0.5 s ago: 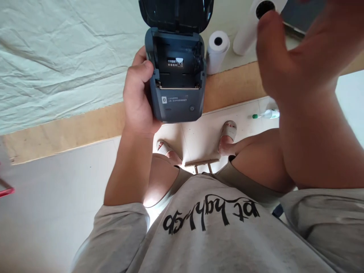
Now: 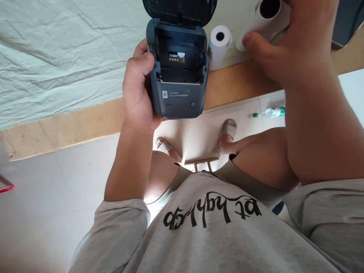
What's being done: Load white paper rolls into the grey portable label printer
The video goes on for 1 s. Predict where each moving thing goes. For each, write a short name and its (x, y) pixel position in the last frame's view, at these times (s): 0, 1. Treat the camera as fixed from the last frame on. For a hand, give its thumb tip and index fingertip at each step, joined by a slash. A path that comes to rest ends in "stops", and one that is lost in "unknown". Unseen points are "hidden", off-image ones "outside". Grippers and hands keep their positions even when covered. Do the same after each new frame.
white paper roll with wide black core: (266, 17) (199, 45)
right hand: (248, 46)/(266, 3) (208, 59)/(191, 16)

